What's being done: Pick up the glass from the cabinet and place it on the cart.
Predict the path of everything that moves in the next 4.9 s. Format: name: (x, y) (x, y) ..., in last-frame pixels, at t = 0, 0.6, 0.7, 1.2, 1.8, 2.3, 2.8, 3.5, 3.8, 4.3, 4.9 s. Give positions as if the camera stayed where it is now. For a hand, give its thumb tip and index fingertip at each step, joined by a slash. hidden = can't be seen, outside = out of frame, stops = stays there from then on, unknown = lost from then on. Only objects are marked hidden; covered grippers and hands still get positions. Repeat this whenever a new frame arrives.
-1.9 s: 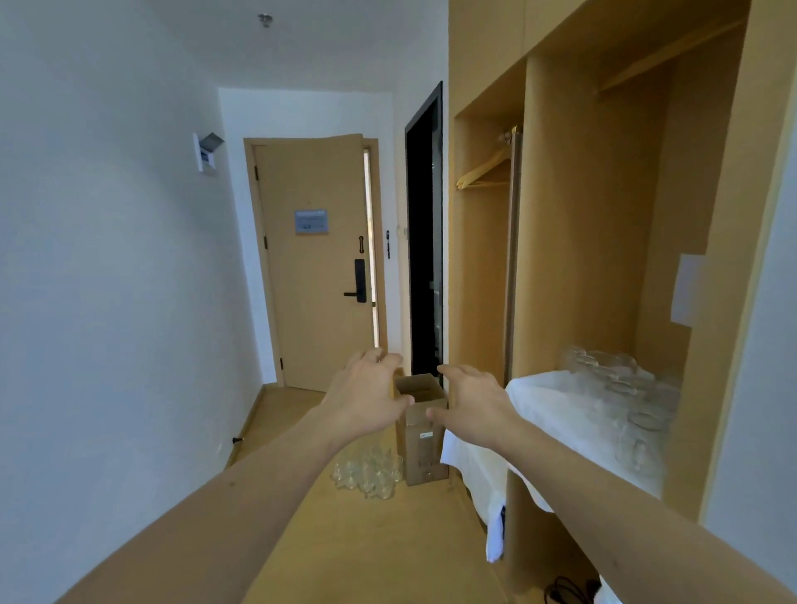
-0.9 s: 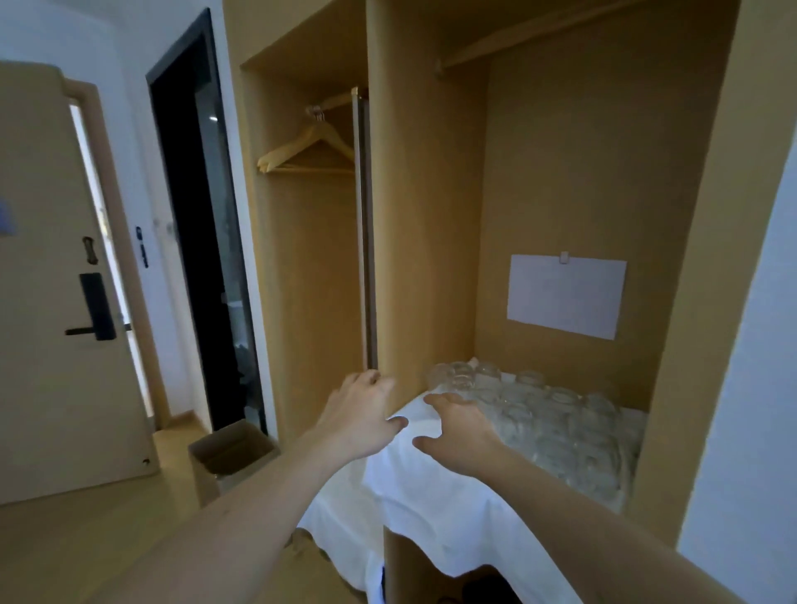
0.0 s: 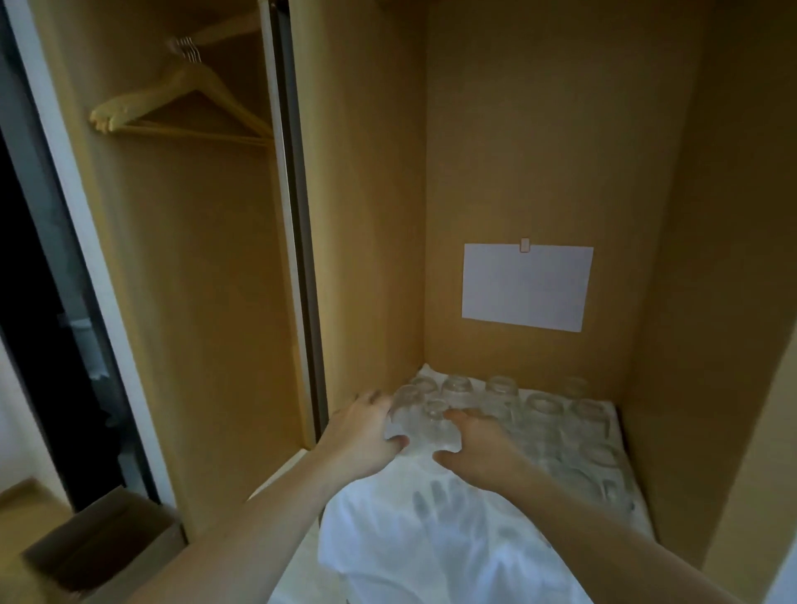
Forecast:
clear glass mug with handle: (501, 394) (501, 394) (501, 394) (501, 394) (501, 394) (508, 386) (493, 345) (465, 303) (478, 341) (638, 454) hidden
clear glass mug with handle: (573, 392) (573, 392) (573, 392) (573, 392) (573, 392) (565, 393) (562, 357) (546, 331) (566, 376) outside hidden
left hand: (410, 433)/(398, 398) (438, 382)/(430, 360) (447, 377)/(440, 358) (495, 380)/(498, 366) (514, 398)/(518, 379) (514, 402)/(514, 389) (512, 346)/(497, 325) (464, 302)/(464, 303) (470, 341)/(482, 339) (629, 467)/(670, 462) unknown
right hand: (433, 450)/(441, 411) (460, 392)/(469, 372) (468, 389)/(480, 367) (521, 383)/(535, 372) (552, 385)/(569, 368) (554, 406)/(569, 375) (547, 363)/(562, 338) (559, 320)/(552, 325) (560, 372)/(567, 359) outside unknown

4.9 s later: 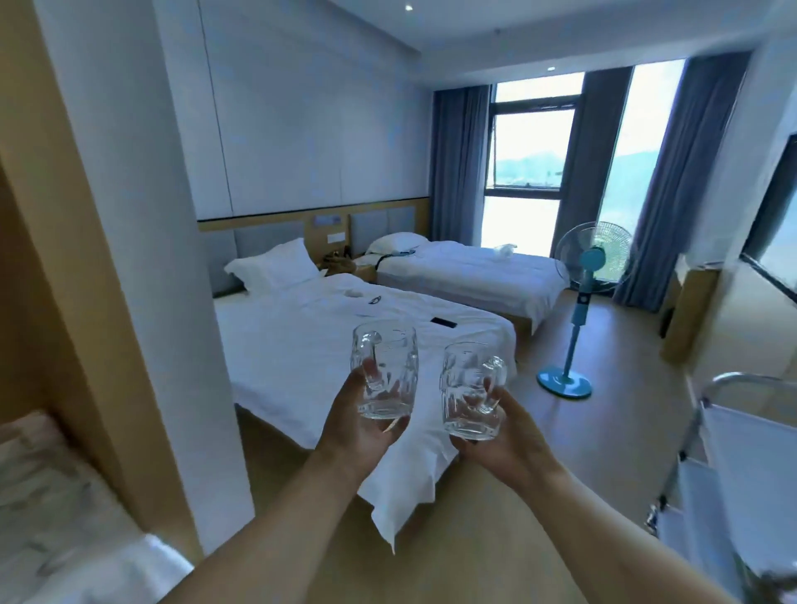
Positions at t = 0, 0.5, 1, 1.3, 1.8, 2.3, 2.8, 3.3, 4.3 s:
clear glass mug with handle: (385, 370) (529, 364) (586, 342) (609, 340) (656, 348) (711, 349) (754, 359) (783, 383) outside
clear glass mug with handle: (472, 391) (594, 396) (644, 360) (658, 360) (700, 367) (755, 375) (794, 400) outside outside
left hand: (391, 368)/(395, 367) (552, 360)/(541, 356) (596, 337)/(596, 342) (622, 335)/(624, 344) (669, 343)/(670, 353) (726, 343)/(726, 357) (768, 355)/(765, 365) (791, 384)/outside outside
right hand: (477, 387)/(461, 384) (599, 394)/(579, 389) (643, 351)/(639, 357) (660, 348)/(657, 357) (691, 352)/(699, 365) (749, 360)/(756, 368) (786, 381)/(795, 396) outside outside

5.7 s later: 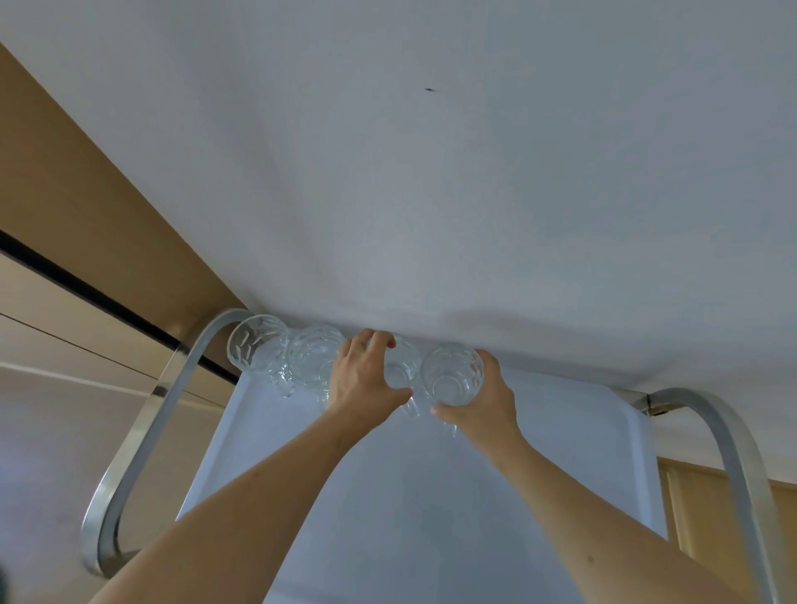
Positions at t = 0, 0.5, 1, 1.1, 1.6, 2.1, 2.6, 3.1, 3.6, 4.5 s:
clear glass mug with handle: (391, 367) (387, 368) (362, 423) (362, 423) hidden hidden hidden hidden hidden hidden
left hand: (408, 391)/(391, 346) (408, 390)/(383, 332) (431, 369)/(414, 297) (442, 372)/(426, 290) outside unknown
right hand: (436, 409)/(464, 355) (424, 414)/(474, 349) (443, 397)/(500, 335) (459, 404)/(521, 340) outside unknown

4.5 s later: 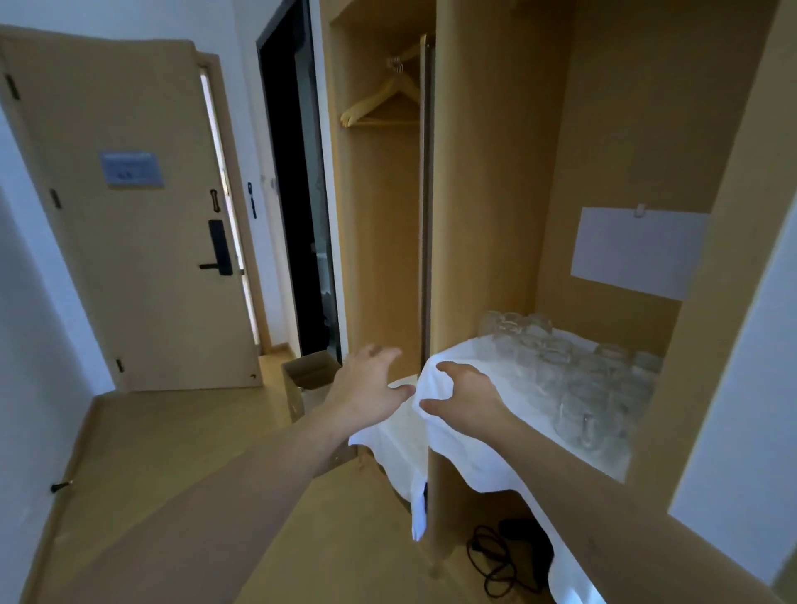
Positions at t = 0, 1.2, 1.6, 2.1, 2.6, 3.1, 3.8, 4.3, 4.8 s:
clear glass mug with handle: hidden (519, 325) (519, 325) (519, 325) (519, 325) (519, 331) (541, 270) (538, 231) (515, 260)
tall clear drinking glass: hidden (538, 328) (538, 328) (538, 328) (538, 328) (541, 325) (584, 285) (590, 246) (570, 275)
left hand: (416, 382)/(400, 346) (486, 309)/(490, 295) (493, 312)/(499, 297) (508, 309)/(514, 297) (519, 328)/(530, 313) (521, 331)/(525, 328) (551, 265)/(545, 257) (530, 228)/(546, 229) (514, 258)/(528, 268)
right hand: (419, 396)/(438, 358) (484, 326)/(497, 321) (494, 328)/(517, 322) (519, 319)/(535, 315) (523, 331)/(546, 310) (527, 333)/(541, 317) (573, 282)/(606, 286) (570, 254)/(599, 258) (541, 284)/(576, 290)

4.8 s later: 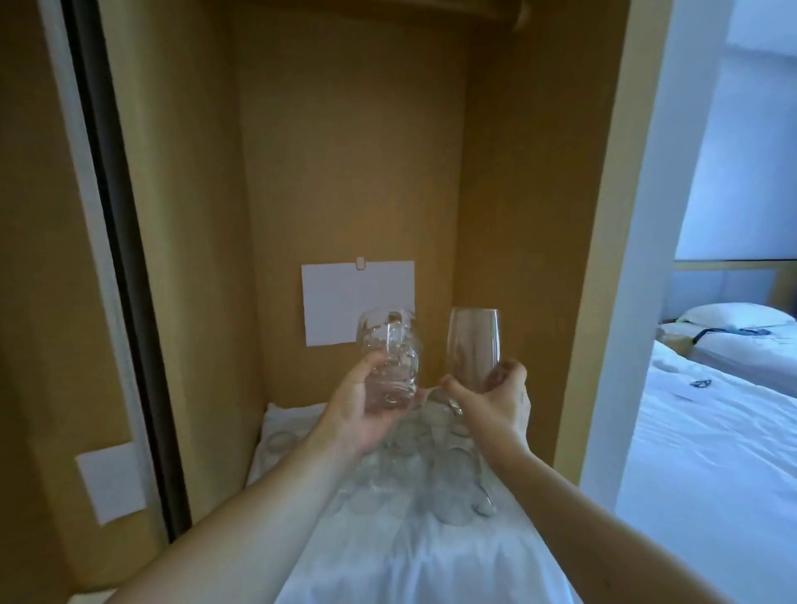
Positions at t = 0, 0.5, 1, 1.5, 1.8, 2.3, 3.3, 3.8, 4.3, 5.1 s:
clear glass mug with handle: (389, 357) (547, 380) outside outside outside outside hidden hidden hidden hidden
tall clear drinking glass: (473, 354) (648, 393) outside outside outside outside hidden hidden hidden hidden
left hand: (400, 356)/(404, 362) (545, 372)/(556, 377) outside outside outside outside unknown
right hand: (448, 377)/(491, 368) (598, 411)/(666, 392) outside outside outside outside unknown

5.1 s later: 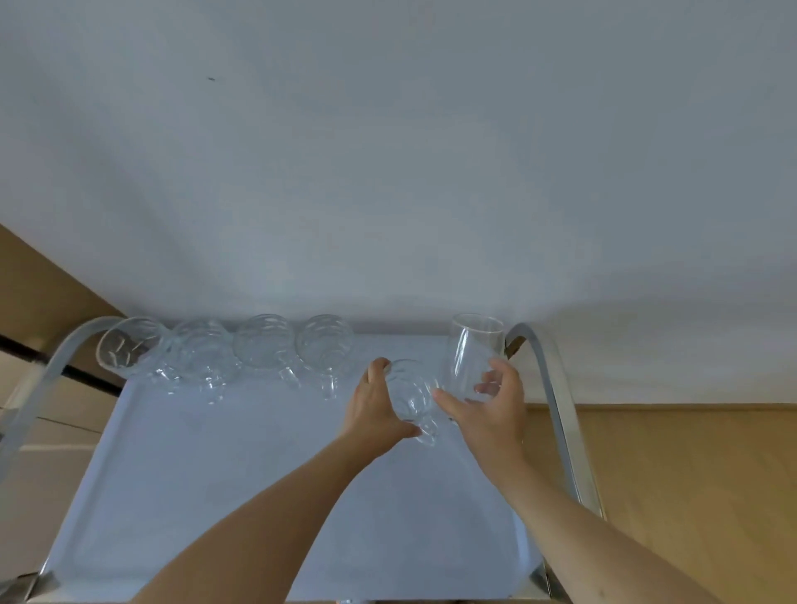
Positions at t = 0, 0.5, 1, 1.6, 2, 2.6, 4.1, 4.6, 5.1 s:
clear glass mug with handle: (407, 392) (399, 357) (390, 352) (396, 339) (396, 339) (396, 339) (396, 339) (396, 339) hidden
tall clear drinking glass: (473, 359) (472, 348) (463, 346) (427, 357) (399, 446) outside outside (292, 530) (320, 491)
left hand: (424, 432)/(391, 365) (391, 381)/(397, 322) (399, 376)/(382, 312) (376, 371)/(362, 317) (324, 460)/(304, 390) outside outside/(218, 572) (265, 528)/(256, 497) (297, 492)/(294, 465)
right hand: (434, 390)/(483, 358) (431, 378)/(480, 347) (420, 376)/(469, 346) (378, 390)/(437, 356) (337, 500)/(413, 435) outside outside (266, 559)/(304, 526) (295, 514)/(333, 485)

